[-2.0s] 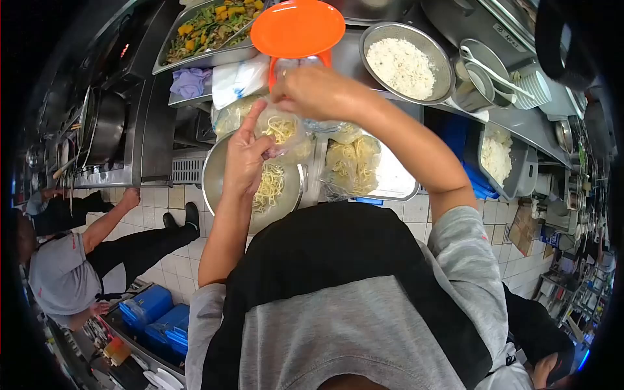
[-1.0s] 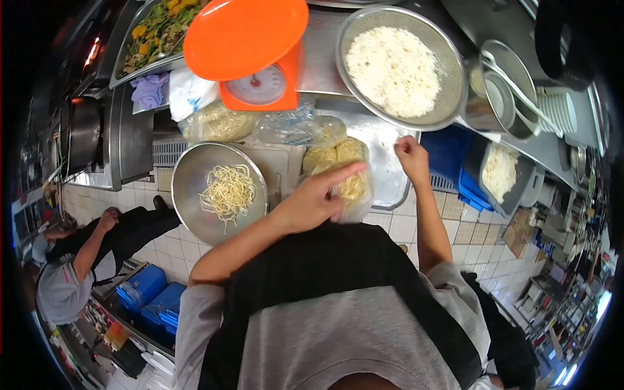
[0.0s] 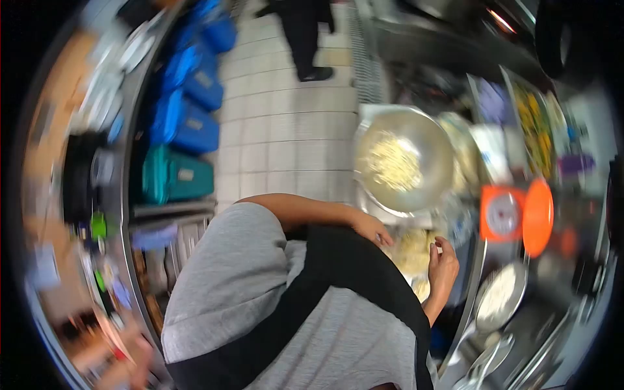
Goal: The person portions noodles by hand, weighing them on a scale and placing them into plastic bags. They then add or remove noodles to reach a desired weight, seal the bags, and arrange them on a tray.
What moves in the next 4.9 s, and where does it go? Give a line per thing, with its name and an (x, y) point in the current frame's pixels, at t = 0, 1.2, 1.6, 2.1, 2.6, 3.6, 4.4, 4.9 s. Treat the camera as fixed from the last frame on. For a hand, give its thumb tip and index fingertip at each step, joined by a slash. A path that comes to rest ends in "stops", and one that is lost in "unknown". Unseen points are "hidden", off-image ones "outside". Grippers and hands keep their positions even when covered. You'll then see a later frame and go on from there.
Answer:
light blue cloth: hidden (137, 239) (146, 237) (122, 244) (118, 246) hidden hidden hidden
left hand: (376, 251)/(391, 244) (173, 235)/(170, 233) (149, 230)/(149, 230) (133, 237)/(138, 225) (132, 237)/(139, 235) (338, 152)/(343, 144) (410, 143)/(417, 143) (429, 184)/(433, 184)
right hand: (435, 247)/(440, 240) (164, 180)/(163, 178) (179, 185)/(182, 181) (141, 234)/(144, 231) (138, 252)/(138, 249) (408, 261)/(410, 256) (439, 229)/(442, 225) (426, 318)/(424, 330)

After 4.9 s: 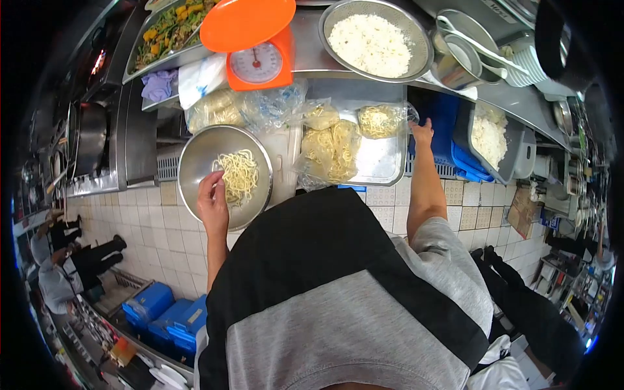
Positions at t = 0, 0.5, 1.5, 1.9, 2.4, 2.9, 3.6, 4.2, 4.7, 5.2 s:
clear plastic bag of noodles: (380, 121) (379, 107) (385, 130) (385, 130) (385, 130) (385, 130) (385, 130) (383, 130) (380, 130) (377, 115)
left hand: (219, 181)/(220, 174) (255, 172)/(257, 165) (328, 189)/(330, 186) (366, 240)/(365, 230) (343, 212)/(337, 201) (340, 181)/(331, 176) (352, 195)/(347, 186) (367, 223)/(365, 214) (340, 219)/(337, 210) (325, 229)/(319, 219)
right hand: (414, 120)/(431, 120) (375, 118)/(376, 116) (404, 204)/(409, 192) (428, 189)/(425, 188) (397, 152)/(395, 149) (351, 112)/(351, 107) (395, 127)/(396, 125) (408, 129)/(405, 125) (389, 134)/(392, 128) (372, 132)/(368, 130)

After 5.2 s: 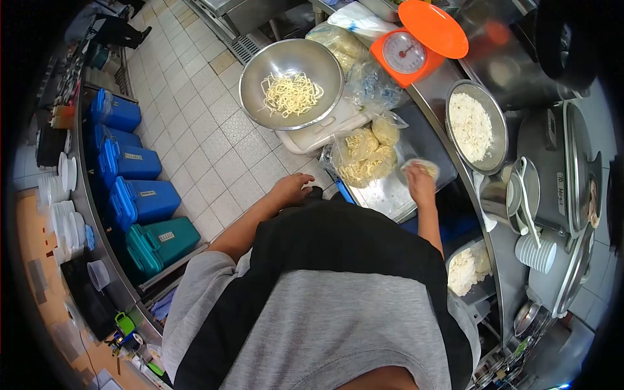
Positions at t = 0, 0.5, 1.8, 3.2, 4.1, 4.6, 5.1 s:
clear plastic bag of noodles: (420, 170) (392, 177) (404, 175) outside (424, 11) (428, 18) (427, 13)
left hand: (309, 191)/(313, 181) (318, 169)/(324, 161) (254, 76)/(256, 71) (241, 74)/(242, 67) (241, 73)/(242, 65) (239, 75)/(239, 67) (244, 75)/(244, 68)
right hand: (410, 172)/(408, 169) (397, 170)/(399, 169) (420, 181)/(414, 183) outside (476, 26)/(484, 44) (482, 46)/(483, 68) (486, 28)/(478, 32)

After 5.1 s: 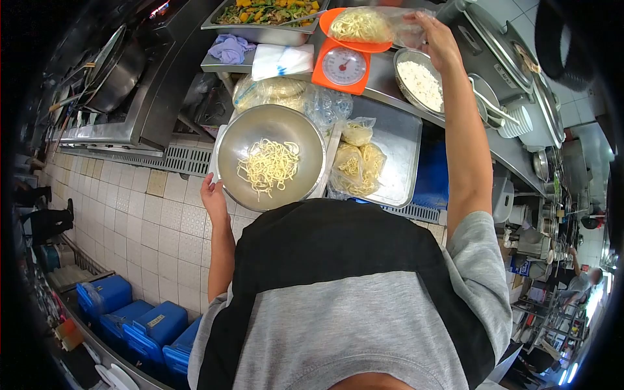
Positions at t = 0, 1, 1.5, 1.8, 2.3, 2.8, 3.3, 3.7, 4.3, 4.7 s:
clear plastic bag of noodles: (364, 25) (372, 17) (363, 25) (364, 27) (435, 89) (404, 161) stops
small handful of noodles: hidden hidden hidden hidden hidden hidden hidden (299, 160) (359, 94) (414, 92)
left hand: (219, 181)/(212, 174) (223, 183)/(216, 176) (222, 182)/(214, 175) (224, 180)/(218, 173) (221, 185)/(213, 178) (227, 178)/(222, 171) (239, 183)/(235, 174) (241, 185)/(231, 174) (268, 166)/(260, 154) (352, 127)/(348, 124)
right hand: (416, 14)/(405, 18) outside (406, 10)/(394, 12) (408, 25)/(404, 24) (459, 23)/(449, 25) (412, 152)/(415, 153) (300, 146)/(299, 144) (302, 159)/(298, 153) (361, 101)/(355, 94) (415, 92)/(410, 84)

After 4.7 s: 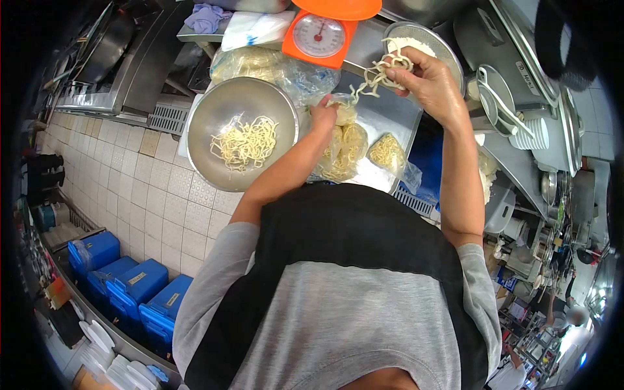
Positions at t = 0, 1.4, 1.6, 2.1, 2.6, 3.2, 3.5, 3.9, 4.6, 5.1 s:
clear plastic bag of noodles: (388, 155) (388, 155) (388, 155) (388, 155) (388, 155) (392, 153) (392, 150) (390, 144) (389, 114) (382, 115)
small handful of noodles: hidden hidden (258, 139) (270, 115) (424, 156) (442, 201) (418, 181) hidden hidden hidden
left hand: (333, 105)/(330, 100) (254, 159)/(256, 145) (199, 171)/(189, 156) (213, 152)/(209, 138) (361, 180)/(371, 178) (421, 193)/(417, 183) (407, 171)/(414, 165) (404, 162)/(416, 151) (312, 149)/(315, 132) (200, 171)/(188, 161)
right hand: (386, 70)/(384, 59) (266, 122)/(267, 121) (257, 128)/(258, 126) (271, 117)/(269, 109) (424, 159)/(421, 152) (443, 199)/(443, 197) (418, 178)/(416, 178) (409, 159)/(404, 157) (385, 121)/(385, 118) (253, 139)/(249, 131)

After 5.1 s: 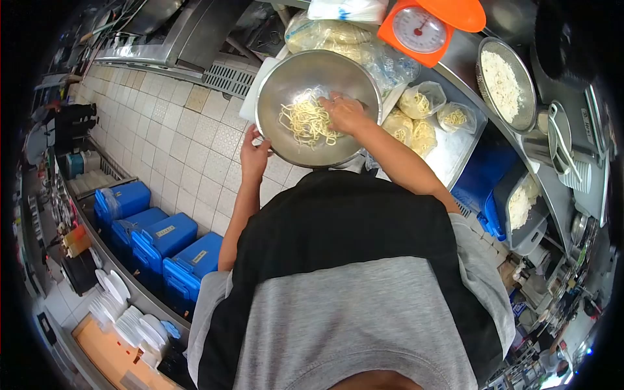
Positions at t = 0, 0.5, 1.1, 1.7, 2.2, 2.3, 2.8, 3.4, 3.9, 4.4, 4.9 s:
clear plastic bag of noodles: (422, 136) (422, 136) (422, 136) (422, 136) (421, 138) (423, 138) (426, 145) (432, 147) (430, 148) (427, 137) hidden
small handful of noodles: (327, 115) (326, 104) (449, 117) (514, 163) (474, 167) (469, 167) (439, 142) hidden hidden hidden hidden
left hand: (269, 139)/(255, 126) (267, 134)/(260, 119) (364, 136)/(365, 113) (325, 115)/(326, 112) (420, 161)/(422, 150) (418, 151)/(420, 139) (430, 147)/(436, 140) (433, 147)/(443, 130) (441, 157)/(456, 142) (445, 159)/(455, 144) (313, 135)/(308, 114)
right hand: (332, 116)/(328, 107) (333, 104)/(332, 96) (469, 131)/(463, 112) (525, 171)/(523, 157) (479, 172)/(478, 167) (472, 171)/(471, 166) (444, 149)/(440, 144) (465, 151)/(464, 148) (441, 175)/(441, 174) (443, 154)/(445, 152) (387, 134)/(387, 127)

